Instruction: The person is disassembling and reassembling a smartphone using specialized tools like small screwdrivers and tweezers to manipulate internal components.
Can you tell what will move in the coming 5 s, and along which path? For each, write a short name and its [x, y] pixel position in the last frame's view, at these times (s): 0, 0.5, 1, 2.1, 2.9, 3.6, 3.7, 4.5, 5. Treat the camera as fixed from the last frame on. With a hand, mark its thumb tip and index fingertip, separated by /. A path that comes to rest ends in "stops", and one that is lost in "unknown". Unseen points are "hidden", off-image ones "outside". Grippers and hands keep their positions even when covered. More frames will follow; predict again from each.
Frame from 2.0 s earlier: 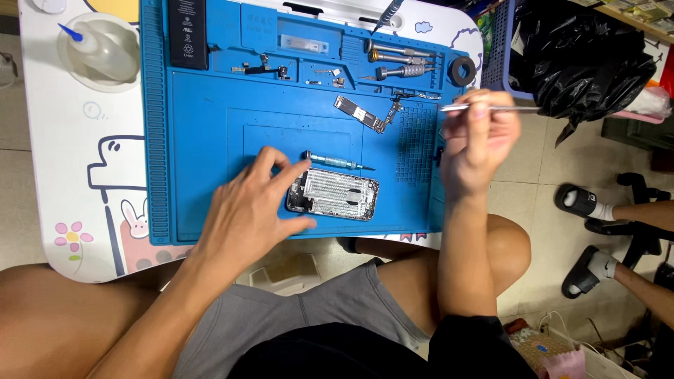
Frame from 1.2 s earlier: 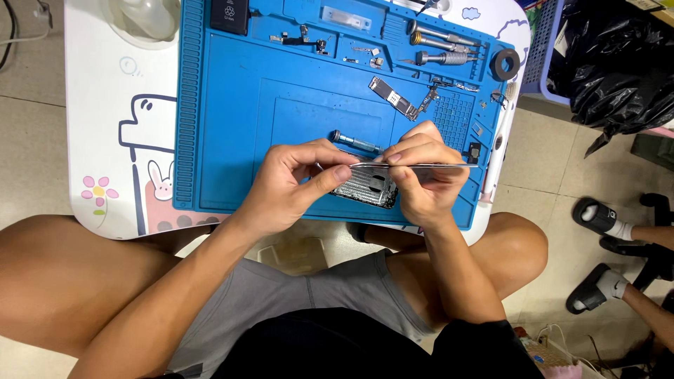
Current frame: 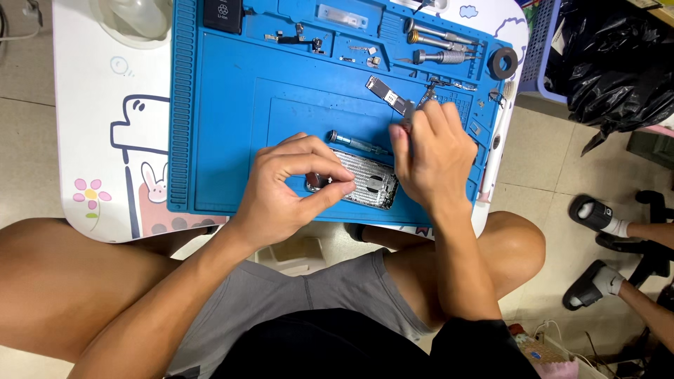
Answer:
silver curved tweezers: [409, 116] [374, 127] stops
light blue precision screwdriver: [360, 145] [357, 148] [391, 138] [393, 255] [445, 162] [503, 148] [502, 145] [459, 142] [454, 154]
left hand: [349, 182]/[352, 179] [350, 180]/[355, 176] [350, 177]/[352, 170] [359, 249]/[345, 238] [346, 210]/[348, 155] [340, 213]/[347, 157] [339, 212]/[347, 157] [339, 213]/[346, 157] [361, 184]/[359, 161]
right hand: [401, 122]/[406, 133] [372, 135]/[372, 136] [396, 150]/[397, 139] [358, 236]/[357, 232] [440, 164]/[435, 160] [498, 140]/[473, 144] [519, 132]/[487, 143] [463, 128]/[452, 149] [481, 139]/[449, 150]

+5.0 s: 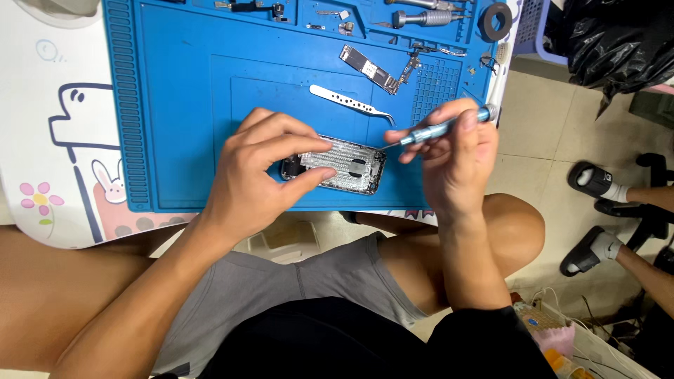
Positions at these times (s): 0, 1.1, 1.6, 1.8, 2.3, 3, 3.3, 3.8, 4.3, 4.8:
light blue precision screwdriver: [438, 130] [380, 135] [394, 149] [395, 155] [394, 156] [387, 179] [386, 174] [387, 161] [369, 135] [349, 140]
left hand: [336, 169]/[330, 144] [319, 151]/[314, 141] [320, 158]/[317, 150] [320, 159]/[318, 152] [318, 160]/[318, 158] [316, 164]/[312, 159] [312, 160]/[308, 158] [320, 161]/[305, 136] [300, 152]/[294, 129] [296, 144]/[292, 127]
right hand: [467, 111]/[433, 126] [390, 135]/[373, 127] [413, 148]/[396, 139] [408, 157]/[394, 147] [404, 156]/[391, 148] [393, 187]/[386, 174] [394, 184]/[386, 173] [393, 163]/[381, 150] [366, 134]/[361, 128] [339, 142]/[340, 134]

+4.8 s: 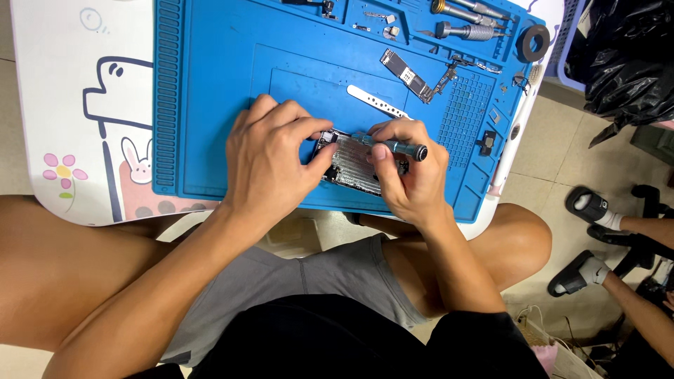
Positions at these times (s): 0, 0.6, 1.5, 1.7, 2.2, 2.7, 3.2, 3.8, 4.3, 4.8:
light blue precision screwdriver: [390, 145] [383, 147] [375, 155] [372, 159] [371, 164] [382, 154] [382, 149] [381, 152] [376, 144] [386, 135]
right hand: [381, 146]/[380, 138] [376, 144]/[375, 138] [366, 153]/[367, 148] [364, 156]/[364, 151] [362, 159]/[363, 156] [374, 151]/[374, 150] [374, 148]/[374, 144] [373, 148]/[374, 144] [366, 138]/[368, 139] [380, 131]/[379, 132]

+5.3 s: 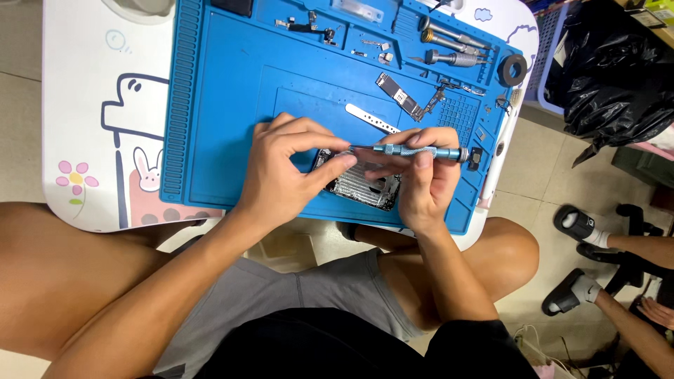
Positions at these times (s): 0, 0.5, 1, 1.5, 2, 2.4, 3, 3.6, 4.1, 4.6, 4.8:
light blue precision screwdriver: [413, 152] [422, 165] [431, 171] [432, 178] [431, 187] [430, 191] [429, 190] [443, 185] [398, 141] [377, 140] [372, 143]
left hand: [355, 160]/[350, 148] [360, 165]/[360, 161] [360, 164]/[365, 165] [362, 169]/[366, 166] [363, 172]/[366, 169] [361, 172]/[364, 170] [361, 173]/[363, 173] [371, 189]/[368, 170] [338, 160]/[331, 140] [331, 155]/[327, 141] [332, 156]/[326, 142]
right hand: [421, 151]/[414, 145] [440, 169]/[424, 157] [453, 180]/[435, 168] [451, 184]/[433, 172] [446, 192]/[435, 180] [428, 200]/[427, 185] [412, 197]/[463, 194] [439, 194]/[517, 167] [389, 146]/[436, 130] [365, 145]/[402, 131] [363, 146]/[395, 133]

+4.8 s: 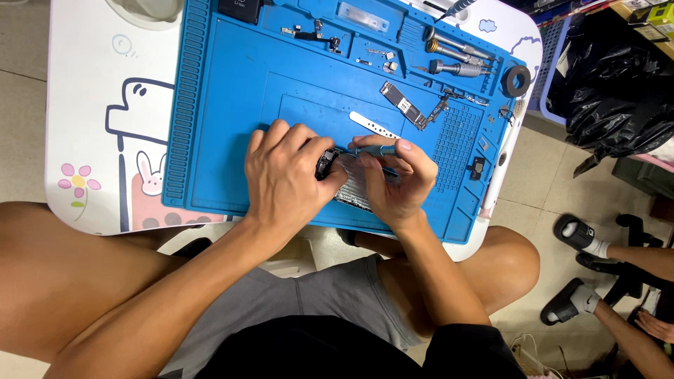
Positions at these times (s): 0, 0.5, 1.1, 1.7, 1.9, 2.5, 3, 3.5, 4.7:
light blue precision screwdriver: [376, 151] [366, 151] [362, 151] [353, 155] [356, 151] [355, 150] [358, 151] [356, 152] [361, 146]
right hand: [367, 153]/[400, 141] [361, 156]/[389, 142] [358, 156]/[386, 143] [358, 161]/[369, 152] [352, 152]/[367, 143] [354, 154]/[359, 143] [352, 153]/[368, 143] [345, 150]/[371, 148] [350, 154]/[378, 138]

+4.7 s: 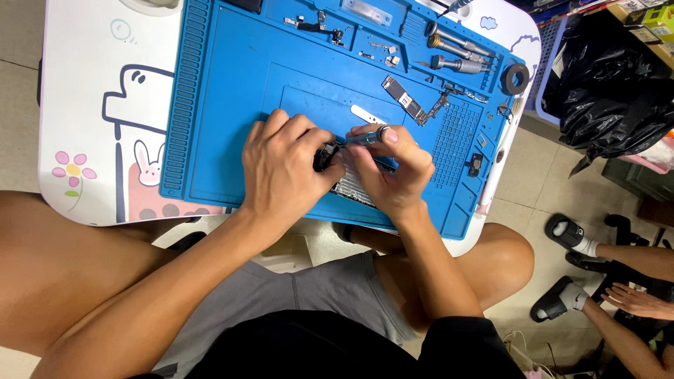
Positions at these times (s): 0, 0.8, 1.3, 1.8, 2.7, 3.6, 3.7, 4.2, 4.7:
light blue precision screwdriver: [364, 138] [412, 137] [430, 138] [399, 142] [388, 149] [361, 163] [357, 166] [363, 174] [361, 164]
left hand: [337, 156]/[330, 142] [353, 161]/[356, 159] [317, 123]/[318, 123] [313, 130]/[314, 126] [337, 152]/[333, 132] [335, 148]/[335, 139] stops
right hand: [353, 146]/[383, 130] [406, 141]/[460, 121] [426, 141]/[481, 125] [392, 147]/[442, 126] [381, 153]/[427, 136] [358, 171]/[384, 163] [355, 173]/[382, 169] [353, 172]/[380, 174] [348, 166]/[377, 157]

